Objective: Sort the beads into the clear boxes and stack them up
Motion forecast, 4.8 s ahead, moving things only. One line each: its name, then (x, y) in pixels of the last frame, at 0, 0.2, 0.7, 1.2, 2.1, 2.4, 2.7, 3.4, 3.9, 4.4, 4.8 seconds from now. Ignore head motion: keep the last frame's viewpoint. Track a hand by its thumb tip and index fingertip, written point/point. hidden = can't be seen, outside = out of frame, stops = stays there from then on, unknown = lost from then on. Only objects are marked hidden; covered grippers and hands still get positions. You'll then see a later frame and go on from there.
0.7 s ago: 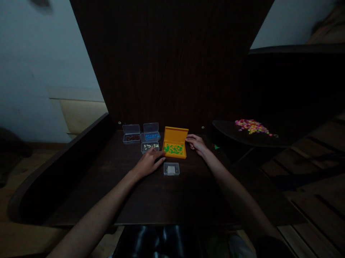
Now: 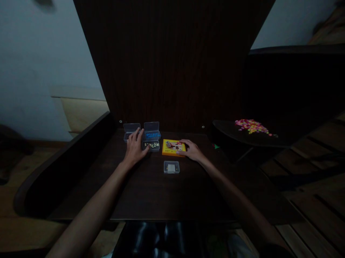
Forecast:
clear box of white beads: (151, 146) (152, 147) (153, 147) (161, 144) (170, 149) (172, 147) (175, 145) stops
clear box of blue beads: (153, 134) (153, 134) (153, 134) (153, 134) (153, 134) (153, 134) (153, 134) (151, 142) (150, 143) (153, 141) (165, 145)
left hand: (148, 145)/(144, 129) (151, 148)/(144, 131) (152, 153)/(145, 132) (159, 150)/(156, 141) (167, 156)/(165, 150) (166, 153)/(165, 141) (155, 146)/(153, 138) (151, 149)/(143, 128) (150, 150)/(141, 130) (152, 146)/(146, 136) (163, 150)/(159, 140)
right hand: (177, 153)/(178, 142) (178, 152)/(179, 141) (179, 151)/(180, 141) (172, 158)/(176, 137) (172, 158)/(172, 140) (175, 155)/(176, 141) (178, 151)/(179, 140) (178, 152)/(179, 140) (178, 151)/(179, 139) (178, 151)/(180, 136) (172, 156)/(174, 137)

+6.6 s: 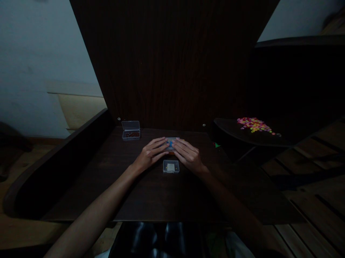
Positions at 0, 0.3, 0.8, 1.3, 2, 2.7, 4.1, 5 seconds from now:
clear box of dark red beads: (131, 133) (131, 133) (131, 133) (131, 133) (131, 133) (131, 133) (133, 133) (150, 139)
left hand: (167, 155)/(172, 146) (166, 154)/(172, 146) (169, 151)/(168, 138) (171, 154)/(171, 142) (169, 152)/(169, 141) (144, 136)/(134, 123) (137, 140)/(120, 122) unknown
right hand: (176, 152)/(170, 146) (176, 152)/(170, 146) (176, 150)/(171, 143) (174, 152)/(168, 146) (175, 152)/(176, 136) (180, 147)/(182, 135) (176, 148)/(167, 142) (176, 148)/(177, 131)

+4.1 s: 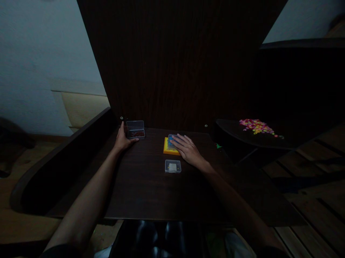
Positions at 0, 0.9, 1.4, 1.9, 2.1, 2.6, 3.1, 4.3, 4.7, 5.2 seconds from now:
clear box of dark red beads: (136, 133) (154, 139) (171, 145) (171, 146) (171, 146) (171, 146) (172, 146) (179, 136) stops
small clear box with white label: (173, 166) (173, 166) (173, 166) (173, 166) (173, 166) (173, 166) (173, 166) (173, 166) (173, 167) (178, 134)
right hand: (178, 148)/(169, 142) (178, 148)/(180, 131) (173, 153)/(176, 134) (176, 152)/(168, 146) (176, 152)/(169, 146) (175, 152)/(169, 147) (176, 152)/(169, 147) (183, 144)/(186, 131) (183, 144)/(184, 132) (185, 147)/(188, 130)

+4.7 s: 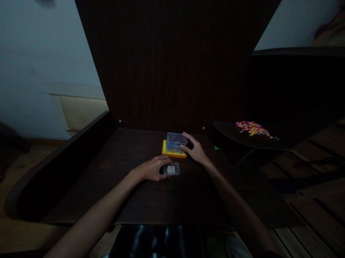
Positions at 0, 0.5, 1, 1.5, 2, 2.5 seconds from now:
yellow plastic case: (174, 151) (174, 151) (174, 151) (175, 151) (178, 150) (192, 144)
clear box of white beads: (176, 149) (176, 149) (176, 149) (176, 148) (179, 147) (193, 142)
clear box of blue beads: (176, 145) (176, 145) (176, 145) (179, 144) (181, 143) (196, 138)
clear box of dark red beads: (177, 139) (178, 140) (178, 140) (177, 139) (180, 138) (195, 134)
small clear box with white label: (171, 169) (176, 136) (176, 136) (176, 136) (179, 134) (195, 131)
left hand: (168, 176)/(174, 166) (174, 142)/(174, 134) (175, 140)/(175, 132) (166, 150)/(159, 130) (169, 156)/(170, 146) (184, 153)/(182, 143)
right hand: (181, 146)/(182, 134) (183, 150)/(186, 132) (181, 150)/(184, 133) (181, 158)/(189, 134) (182, 158)/(186, 137) (195, 150)/(198, 137)

